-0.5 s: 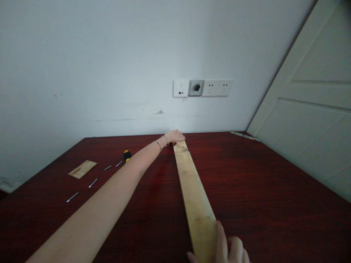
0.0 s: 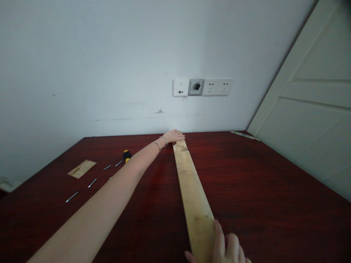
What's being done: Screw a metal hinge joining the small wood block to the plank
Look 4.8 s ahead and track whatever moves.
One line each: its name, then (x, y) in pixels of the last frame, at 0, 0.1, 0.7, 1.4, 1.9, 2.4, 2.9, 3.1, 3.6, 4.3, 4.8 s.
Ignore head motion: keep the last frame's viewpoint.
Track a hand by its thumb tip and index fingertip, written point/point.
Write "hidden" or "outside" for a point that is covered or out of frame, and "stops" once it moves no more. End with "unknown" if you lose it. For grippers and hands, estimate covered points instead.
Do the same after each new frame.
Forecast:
long wooden plank: (191, 188) (192, 189) (173, 164) stops
small wood block: (82, 169) (82, 169) (82, 169) (82, 169) (85, 171) (84, 171) (84, 171) (84, 172) (105, 153) (164, 166) (165, 173)
left hand: (178, 138)/(184, 140) (177, 138)/(185, 140) (140, 129)/(149, 125) (67, 173)/(68, 163) (83, 183)/(74, 177) (85, 181)/(75, 178) (83, 182)/(74, 179) (79, 184)/(74, 178) (97, 164)/(100, 155) (153, 175)/(157, 163) (155, 183)/(159, 170)

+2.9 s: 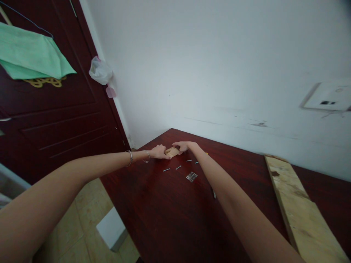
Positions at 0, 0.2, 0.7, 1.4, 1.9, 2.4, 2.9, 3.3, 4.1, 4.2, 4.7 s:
long wooden plank: (297, 203) (297, 203) (297, 203) (297, 203) (297, 203) outside outside (312, 257) (310, 256) (310, 255) (306, 255)
small wood block: (172, 152) (172, 153) (193, 146) (262, 195) (260, 205) (256, 201) stops
left hand: (171, 160)/(165, 154) (169, 160)/(166, 153) (185, 152)/(187, 145) (241, 195)/(246, 183) (240, 205)/(245, 193) (240, 203)/(246, 190) (242, 204)/(247, 189) (241, 203)/(246, 188) (243, 203)/(249, 182) (245, 197)/(249, 178) (239, 183)/(241, 173)

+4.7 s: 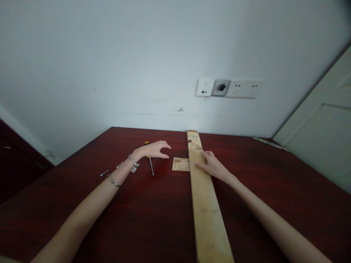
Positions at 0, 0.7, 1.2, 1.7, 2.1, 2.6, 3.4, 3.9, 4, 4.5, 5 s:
left hand: (169, 158)/(171, 151) (174, 174)/(177, 158) (172, 173)/(173, 160) (171, 173)/(173, 161) (171, 173)/(173, 161) (170, 162)/(172, 150) (126, 165)/(130, 161) unknown
right hand: (196, 163)/(199, 154) (198, 179)/(199, 153) (196, 178)/(196, 152) (190, 174)/(195, 158) (190, 173)/(195, 159) (192, 165)/(196, 155) (195, 158)/(191, 158) (194, 160)/(191, 161) (195, 160)/(192, 161) (198, 159)/(195, 160) (198, 159)/(196, 161)

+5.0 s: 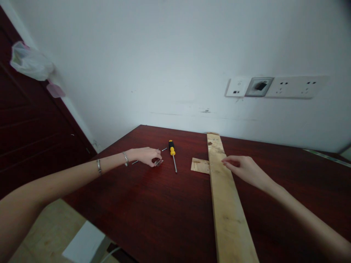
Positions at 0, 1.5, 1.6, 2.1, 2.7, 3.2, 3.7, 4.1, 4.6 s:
metal hinge: (159, 162) (206, 133) (210, 136) (212, 144) (212, 146) (216, 143) (215, 145) stops
left hand: (154, 166)/(159, 163) (202, 139)/(206, 130) (207, 141)/(210, 133) (208, 148)/(211, 140) (209, 152)/(213, 145) (209, 141)/(209, 142) (212, 143)/(210, 145) stops
right hand: (225, 163)/(221, 164) (215, 146)/(213, 139) (216, 144)/(215, 138) (215, 147)/(214, 144) (214, 147)/(213, 142) (215, 147)/(217, 141) (214, 147)/(216, 142) (215, 149)/(216, 146) (216, 149)/(217, 146)

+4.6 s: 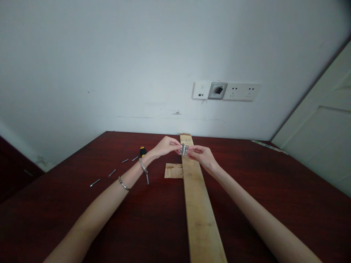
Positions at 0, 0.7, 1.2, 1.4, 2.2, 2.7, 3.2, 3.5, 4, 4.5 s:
metal hinge: (184, 150) (185, 148) (186, 148) (186, 147) (188, 147) (186, 145) (187, 142) (187, 146) (186, 148) (188, 149)
left hand: (182, 148)/(182, 150) (186, 150)/(185, 150) (188, 150)/(185, 150) (188, 150)/(185, 149) (185, 147)/(183, 150) (190, 148)/(192, 148) (189, 145)/(192, 145) (188, 142)/(190, 147) (188, 143)/(188, 150) (187, 150)/(189, 150)
right hand: (186, 153)/(188, 150) (185, 152)/(188, 149) (185, 153)/(189, 149) (185, 152)/(190, 149) (189, 148)/(191, 147) (190, 147)/(188, 146) (189, 149)/(187, 146) (190, 146)/(189, 145) (189, 149)/(190, 147) (190, 150)/(191, 148)

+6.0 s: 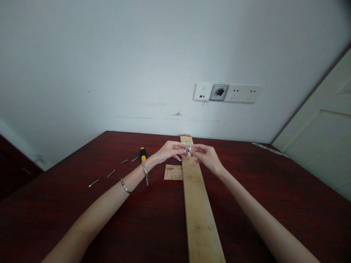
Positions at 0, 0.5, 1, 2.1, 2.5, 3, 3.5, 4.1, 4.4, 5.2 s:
right hand: (189, 153)/(190, 149) (189, 153)/(188, 149) (190, 152)/(190, 146) (187, 158)/(186, 147) (189, 158)/(186, 148) (188, 159)/(185, 149) (190, 152)/(192, 142) (188, 152)/(188, 144) (189, 151)/(188, 146) (187, 158)/(187, 143)

